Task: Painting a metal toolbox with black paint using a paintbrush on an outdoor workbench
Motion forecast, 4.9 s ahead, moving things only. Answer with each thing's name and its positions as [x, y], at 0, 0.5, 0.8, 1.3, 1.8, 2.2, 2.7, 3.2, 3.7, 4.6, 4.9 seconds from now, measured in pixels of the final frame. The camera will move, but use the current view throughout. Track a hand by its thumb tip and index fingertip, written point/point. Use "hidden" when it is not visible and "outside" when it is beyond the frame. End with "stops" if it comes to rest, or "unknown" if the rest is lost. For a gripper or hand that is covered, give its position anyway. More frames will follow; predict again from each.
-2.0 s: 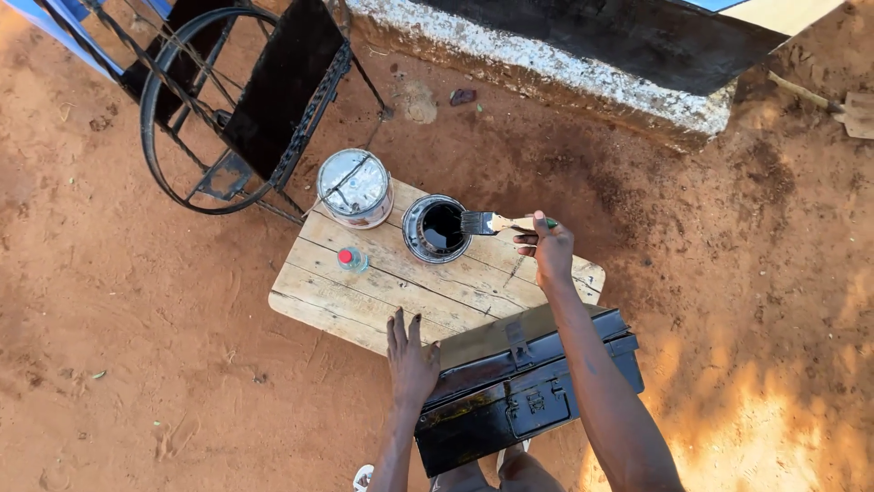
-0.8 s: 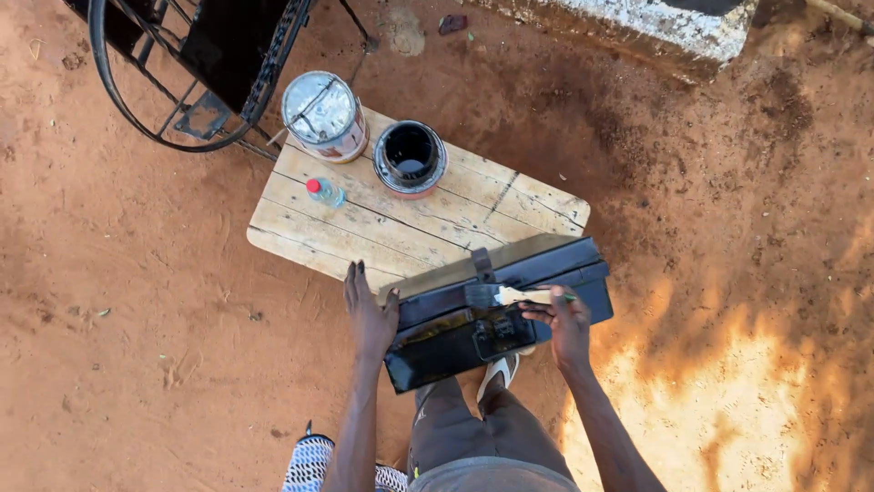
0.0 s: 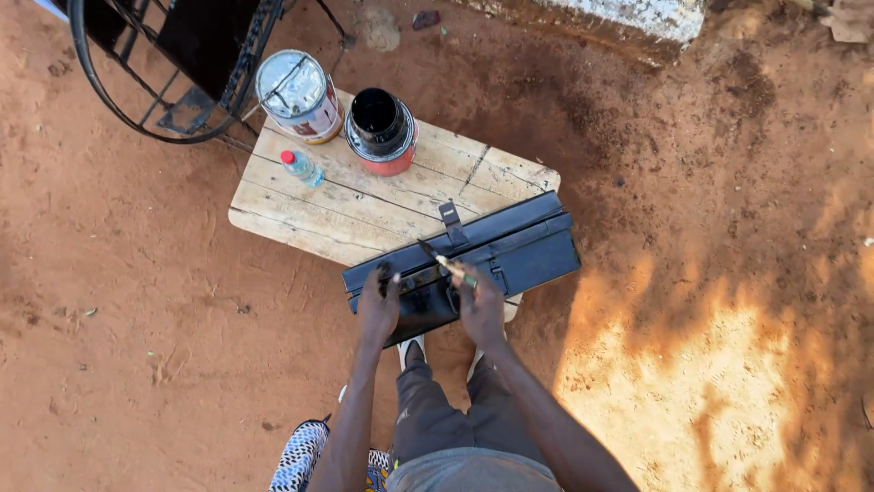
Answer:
paintbrush with wooden handle and green tip: [448, 265] [475, 210] [477, 213] [479, 245] [491, 204] [469, 209] [458, 187] [456, 173] [465, 185] [545, 193] [521, 249]
black metal toolbox: [462, 268] [455, 271] [453, 266] [468, 264] [473, 267] [465, 271] [459, 265] [459, 269] [467, 269] [482, 263] [469, 270]
left hand: [398, 277]/[386, 267] [431, 217]/[431, 214] [410, 221]/[416, 219] [419, 238]/[412, 233] [435, 252]/[431, 236] [431, 247]/[426, 231] [427, 248]/[422, 234] [429, 253]/[424, 236] [428, 252]/[421, 233] [446, 248]/[459, 243] [423, 303]/[432, 292]
right hand: [463, 275]/[460, 264] [489, 214]/[481, 205] [491, 219]/[486, 207] [497, 260]/[482, 247] [503, 224]/[494, 202] [475, 204]/[469, 206] [469, 177]/[463, 177] [457, 175]/[456, 169] [479, 171]/[472, 172] [581, 190]/[567, 186] [550, 244]/[539, 241]

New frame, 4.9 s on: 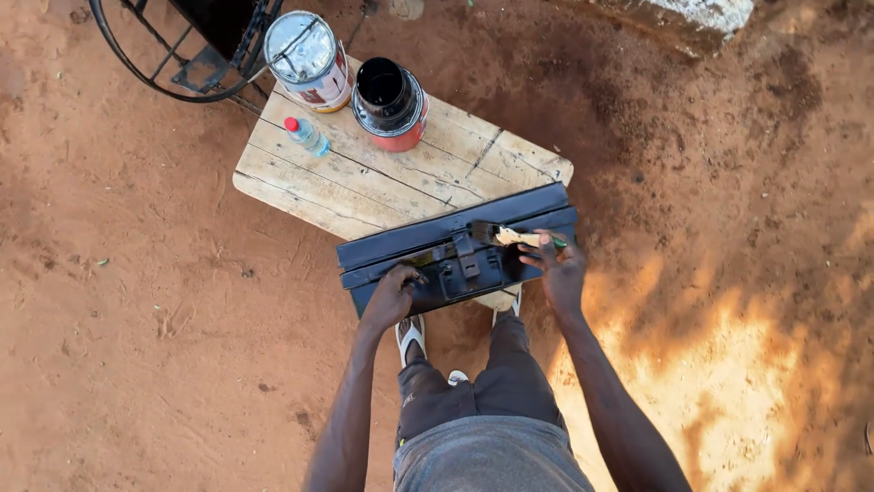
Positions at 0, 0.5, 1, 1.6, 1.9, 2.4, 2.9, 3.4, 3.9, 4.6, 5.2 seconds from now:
paintbrush with wooden handle and green tip: [516, 238] [468, 264] [477, 296] [516, 268] [524, 268] [497, 248] [516, 251] [433, 273] [376, 290] [525, 248] [563, 239]
left hand: [411, 283]/[422, 272] [400, 306]/[404, 290] [411, 312]/[412, 296] [410, 319]/[408, 304] [404, 322]/[405, 305] [396, 326]/[397, 310] [401, 330]/[403, 314] [376, 331]/[380, 317] [336, 318]/[338, 305] [359, 304]/[351, 289] [394, 278]/[378, 263]
right hand: [547, 236]/[537, 232] [478, 276]/[468, 261] [486, 306]/[476, 290] [536, 261]/[524, 275] [547, 263]/[540, 269] [502, 258]/[503, 247] [511, 259]/[516, 248] [449, 271]/[439, 263] [382, 299]/[378, 288] [539, 254]/[526, 245] [581, 246]/[579, 237]

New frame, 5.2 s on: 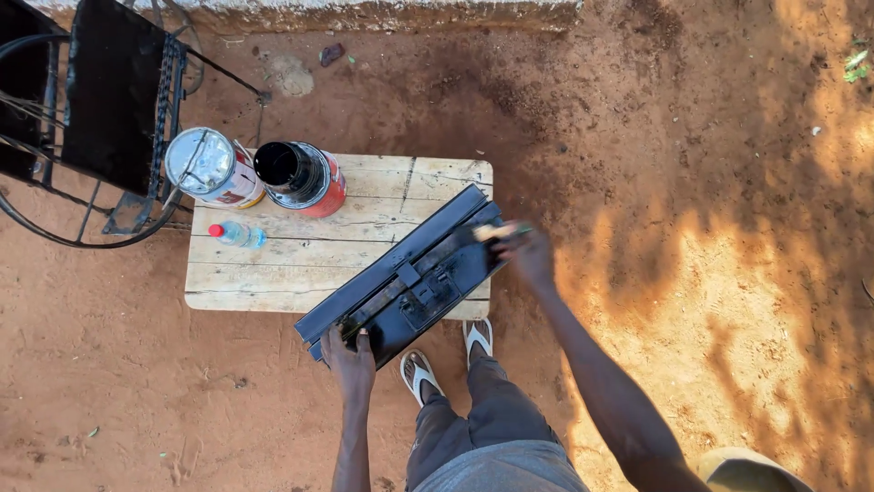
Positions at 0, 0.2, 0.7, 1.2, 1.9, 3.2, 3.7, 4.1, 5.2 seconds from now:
paintbrush with wooden handle and green tip: [494, 232] [578, 179] [514, 175] [518, 167] [493, 195] [504, 192] [497, 192] [498, 199] [277, 143]
black metal toolbox: [407, 277] [415, 270] [423, 269] [423, 254] [462, 142] [437, 181] [457, 142] [461, 135] [392, 258]
left hand: [358, 331]/[340, 324] [365, 322]/[349, 318] [368, 329]/[347, 326] [395, 269]/[376, 265] [489, 198]/[469, 185] [454, 225]/[439, 216] [450, 230]/[432, 218] [467, 210]/[448, 201] [378, 220]/[355, 217]
right hand: [512, 232]/[506, 225] [571, 198]/[580, 181] [533, 169]/[532, 167] [545, 151]/[538, 157] [511, 175]/[505, 186] [518, 173]/[512, 181] [506, 176]/[510, 189] [505, 179]/[502, 190] [268, 140]/[274, 137]

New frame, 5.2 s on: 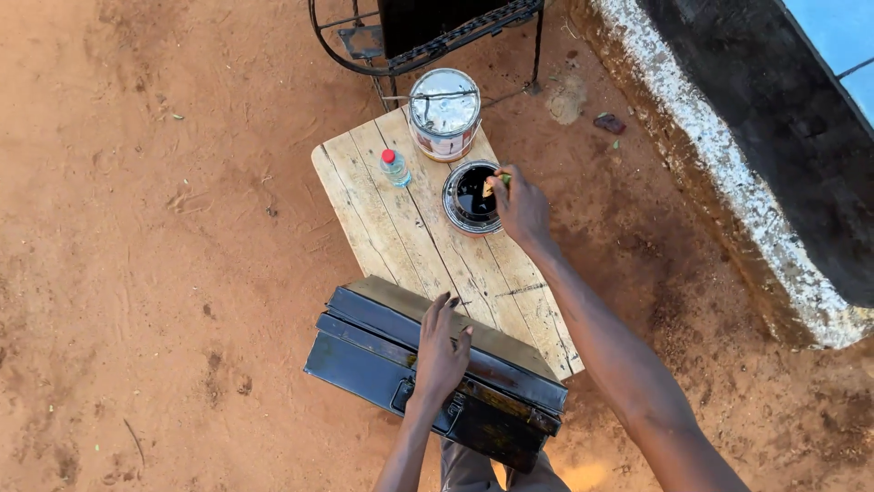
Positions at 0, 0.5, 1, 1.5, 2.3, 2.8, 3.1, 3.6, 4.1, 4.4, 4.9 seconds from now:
paintbrush with wooden handle and green tip: [492, 186] [506, 188] [563, 208] [615, 405] [607, 433] [614, 441] [598, 433] [617, 445] [576, 418] [567, 417] [604, 442]
black metal toolbox: [437, 374] [436, 375] [437, 379] [453, 378] [477, 390] [453, 383] [445, 383] [462, 390] [500, 393] stops
left hand: [469, 328]/[460, 299] [460, 332]/[447, 305] [463, 357]/[441, 329] [508, 414]/[505, 396] [528, 447]/[522, 430] [502, 445]/[499, 423] [487, 437]/[484, 416] [497, 413]/[493, 396] [544, 426]/[543, 406] [546, 426]/[547, 406] [536, 428]/[542, 410]
right hand: [489, 178]/[496, 177] [522, 180]/[517, 179] [598, 211]/[587, 205] [670, 409]/[648, 407] [636, 437]/[627, 434] [631, 438]/[631, 447] [596, 424]/[605, 436] [654, 451]/[637, 453] [612, 415]/[601, 428] [602, 418]/[590, 423] [641, 447]/[628, 455]

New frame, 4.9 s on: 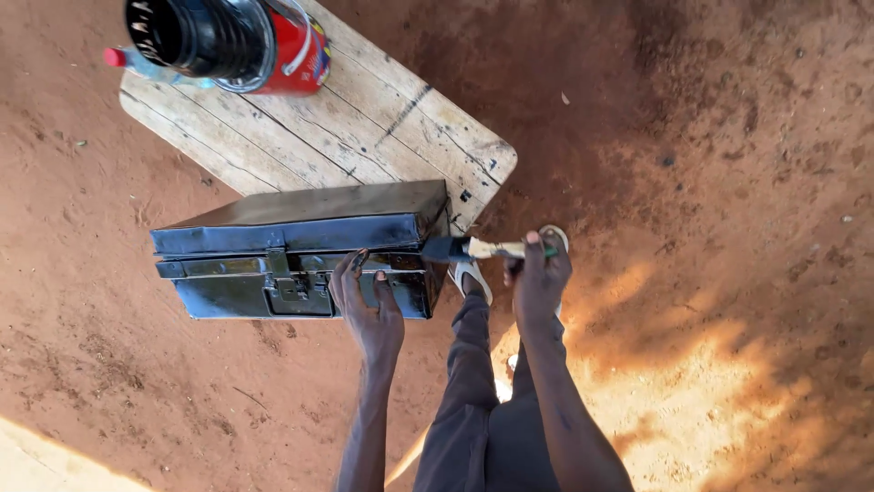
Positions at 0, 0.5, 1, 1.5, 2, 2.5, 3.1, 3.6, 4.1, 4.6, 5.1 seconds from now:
paintbrush with wooden handle and green tip: [488, 249] [504, 233] [477, 238] [467, 233] [450, 255] [457, 247] [483, 213] [487, 187] [481, 199] [485, 216] [504, 227]
black metal toolbox: [302, 253] [302, 248] [309, 247] [309, 247] [298, 248] [284, 260] [287, 248] [297, 242] [299, 240] [303, 238] [309, 240]
left hand: [376, 273]/[369, 253] [368, 282]/[360, 262] [386, 272]/[388, 244] [394, 277]/[379, 234] [370, 279]/[367, 225] [341, 271]/[338, 233] [392, 267]/[389, 245] [402, 263]/[391, 249] [397, 267]/[385, 250] [395, 270]/[385, 256] [402, 277]/[394, 256]
right hand: [535, 233]/[523, 249] [549, 218]/[537, 235] [518, 222]/[505, 230] [509, 208]/[500, 229] [467, 248]/[470, 256] [496, 227]/[493, 243] [526, 180]/[518, 205] [508, 172]/[510, 189] [511, 183]/[506, 208] [518, 199]/[504, 213] [540, 226]/[525, 232]

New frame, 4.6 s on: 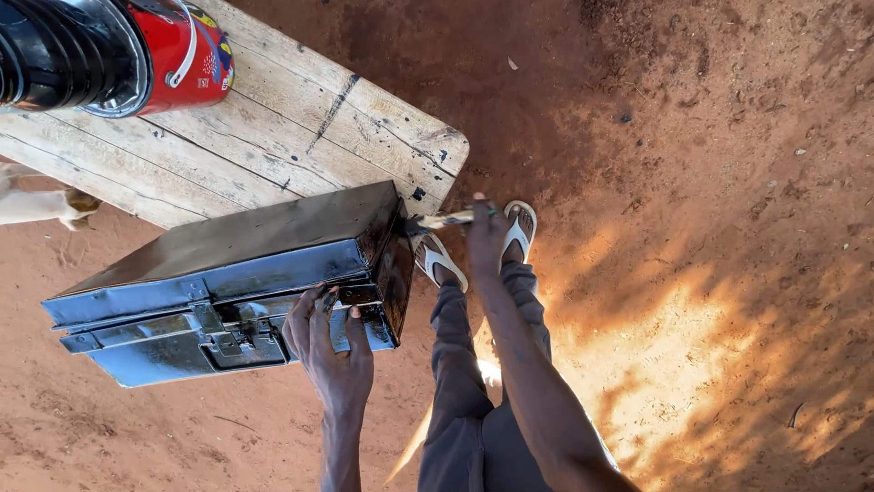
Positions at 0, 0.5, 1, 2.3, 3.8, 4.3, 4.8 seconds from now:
paintbrush with wooden handle and green tip: [444, 220] [466, 233] [449, 303] [475, 320] [458, 305] [446, 301] [443, 322]
black metal toolbox: [235, 287] [241, 288] [247, 293] [246, 312] stops
left hand: [349, 312]/[333, 297] [358, 318]/[344, 296] [329, 336]/[309, 312] [351, 414]/[333, 387] [344, 414]/[328, 385] [353, 408]/[332, 381] [363, 393]/[342, 368]
right hand: [477, 196]/[464, 214] [505, 227]/[490, 234] [495, 295]/[473, 299] [508, 340]/[499, 330] [488, 289]/[482, 286] [456, 290]/[455, 290] [445, 311]/[447, 309]

